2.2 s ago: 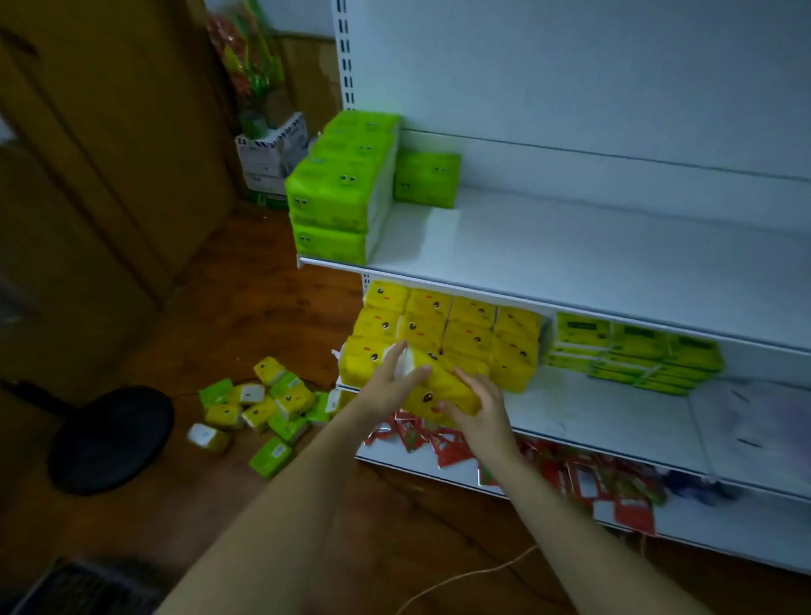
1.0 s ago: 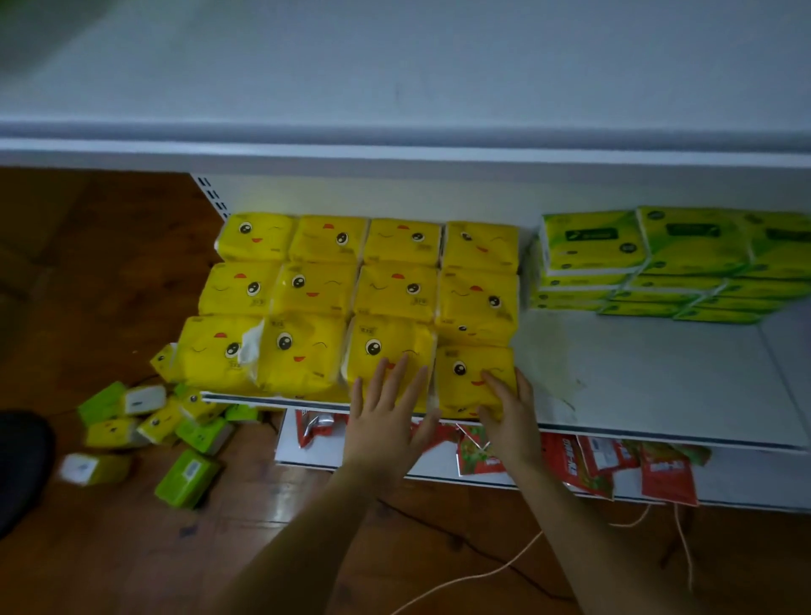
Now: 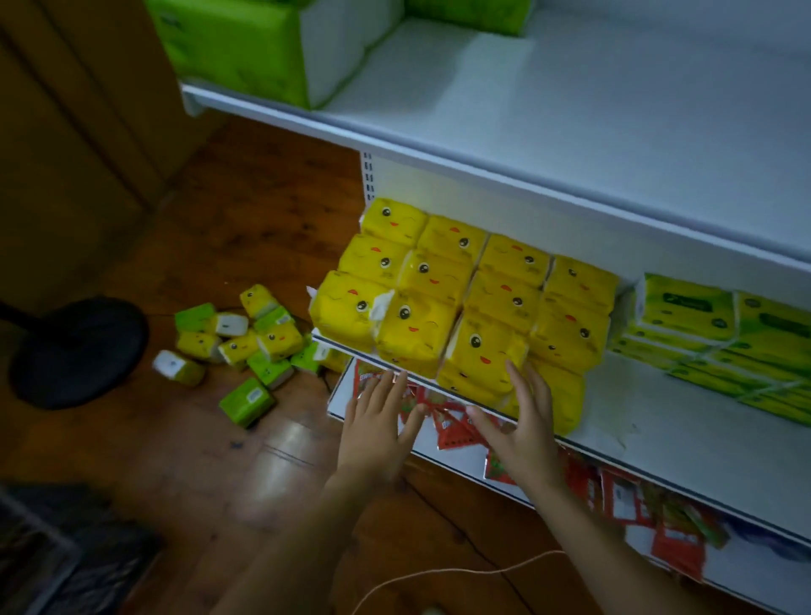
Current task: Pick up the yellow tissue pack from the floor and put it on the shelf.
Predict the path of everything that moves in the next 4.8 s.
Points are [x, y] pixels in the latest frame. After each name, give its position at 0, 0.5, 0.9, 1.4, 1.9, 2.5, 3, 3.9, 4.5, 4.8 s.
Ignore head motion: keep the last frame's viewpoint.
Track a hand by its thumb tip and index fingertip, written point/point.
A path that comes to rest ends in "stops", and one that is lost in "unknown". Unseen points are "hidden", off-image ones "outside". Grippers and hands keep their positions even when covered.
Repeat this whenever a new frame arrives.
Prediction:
yellow tissue pack: [281, 340] [281, 340] [281, 340] [281, 340] [276, 338] [205, 315] [103, 296] [303, 335] [590, 404] [580, 395]
left hand: [422, 403]/[406, 363] [25, 467]/[20, 438] outside [170, 328]/[165, 319] [265, 341]/[264, 336] [188, 314]/[185, 308] [74, 293]/[84, 287] [258, 335]/[265, 287] [542, 406]/[536, 363] [506, 397]/[504, 357]
right hand: [463, 406]/[501, 357] [111, 435]/[155, 378] [73, 397]/[117, 346] [219, 329]/[241, 302] [280, 340]/[292, 327] [195, 314]/[228, 310] [87, 309]/[137, 274] [282, 369]/[350, 317] [576, 430]/[635, 398] [572, 414]/[623, 387]

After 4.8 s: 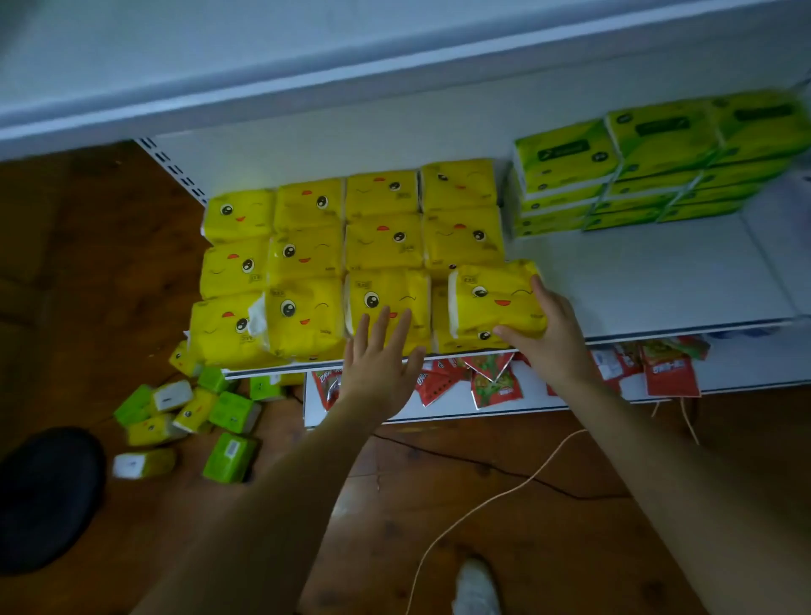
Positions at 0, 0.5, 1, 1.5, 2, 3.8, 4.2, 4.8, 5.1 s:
yellow tissue pack: [497, 301] [466, 301] stops
yellow tissue pack: [144, 464] [144, 464] [144, 464] [144, 464] [144, 464] [145, 462] [107, 471] outside outside
left hand: [420, 343]/[404, 302] [406, 342]/[390, 304] [404, 343]/[389, 303] [342, 359]/[318, 316] [51, 494]/[58, 439] [123, 460]/[122, 460] [59, 472]/[74, 467] outside outside
right hand: [495, 325]/[533, 271] [462, 321]/[499, 272] [465, 323]/[509, 269] [410, 340]/[449, 265] [140, 465]/[165, 376] [135, 480]/[135, 449] [89, 477]/[98, 444] outside outside

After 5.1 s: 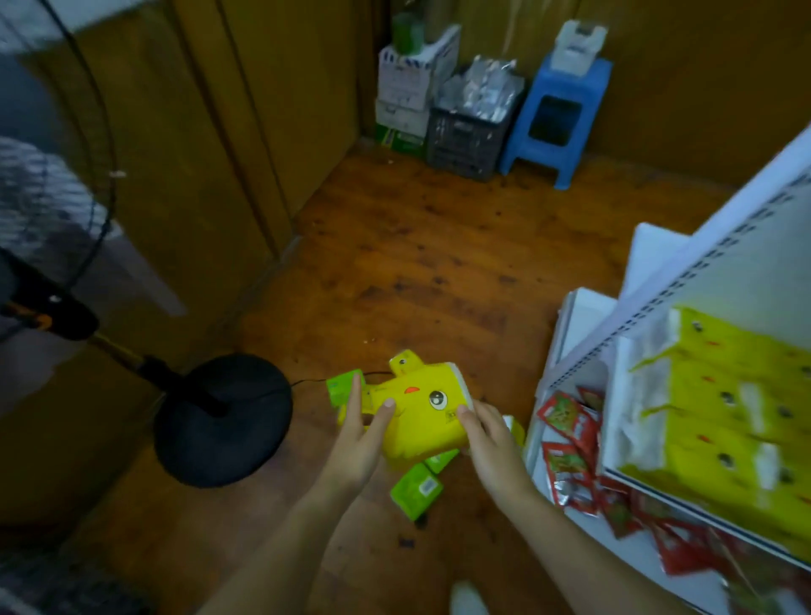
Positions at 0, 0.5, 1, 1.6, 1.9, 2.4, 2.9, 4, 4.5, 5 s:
yellow tissue pack: [421, 411] [679, 430] [759, 436] [793, 439] [782, 428] [769, 352] [746, 328] hidden hidden hidden
left hand: [394, 396]/[359, 363] [665, 424]/[604, 368] outside/[721, 422] [772, 416]/[722, 371] [768, 422]/[717, 376] [773, 352]/[722, 309] [775, 345]/[711, 296] [415, 421]/[387, 400] [399, 427]/[383, 415] [397, 429]/[384, 416]
right hand: [451, 403]/[441, 399] [717, 401]/[719, 401] [751, 395]/[751, 379] [755, 484]/outside [756, 462]/outside [754, 377]/[810, 345] [732, 355]/[784, 320] [453, 470]/[479, 416] [409, 437]/[422, 406] [405, 421]/[417, 397]

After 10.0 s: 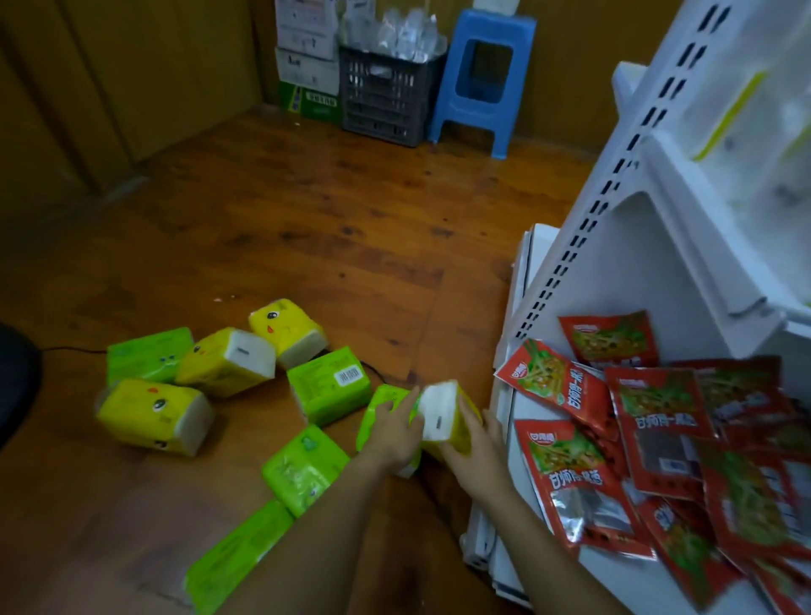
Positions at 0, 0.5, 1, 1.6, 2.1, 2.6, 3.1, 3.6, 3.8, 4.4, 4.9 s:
yellow tissue pack: [447, 417] [455, 417] [443, 409] [441, 373] [392, 319] hidden hidden hidden hidden hidden hidden
left hand: [419, 413]/[412, 381] [468, 427]/[444, 378] [429, 396]/[400, 357] [397, 379]/[399, 344] [340, 300]/[338, 312] unknown
right hand: [438, 440]/[463, 391] [453, 451]/[485, 395] [462, 440]/[490, 391] [484, 389]/[512, 345] [425, 358]/[474, 284] unknown

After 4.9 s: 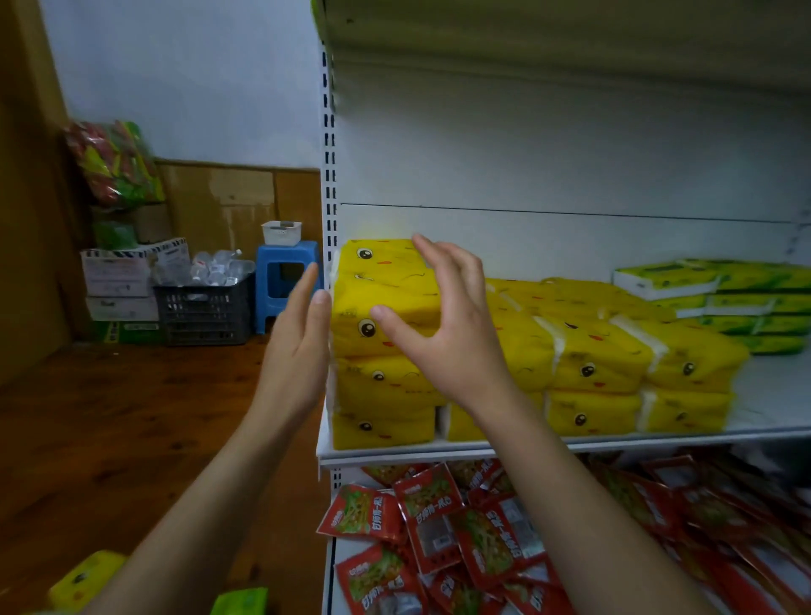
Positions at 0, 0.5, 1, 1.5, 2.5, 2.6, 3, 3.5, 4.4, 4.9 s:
yellow tissue pack: outside outside outside outside outside [30, 452] [176, 212] [375, 232] [473, 208] [464, 258]
left hand: [319, 284]/[312, 250] [73, 332]/[69, 296] outside outside outside outside [172, 214]/[187, 195] [387, 253]/[316, 161] [437, 158]/[434, 143] [398, 229]/[385, 235]
right hand: [372, 303]/[410, 230] [147, 366]/[184, 278] outside/[40, 542] outside [4, 508]/[36, 458] [22, 431]/[58, 383] [139, 195]/[211, 122] [379, 236]/[395, 173] [467, 221]/[507, 162] [466, 263]/[483, 234]

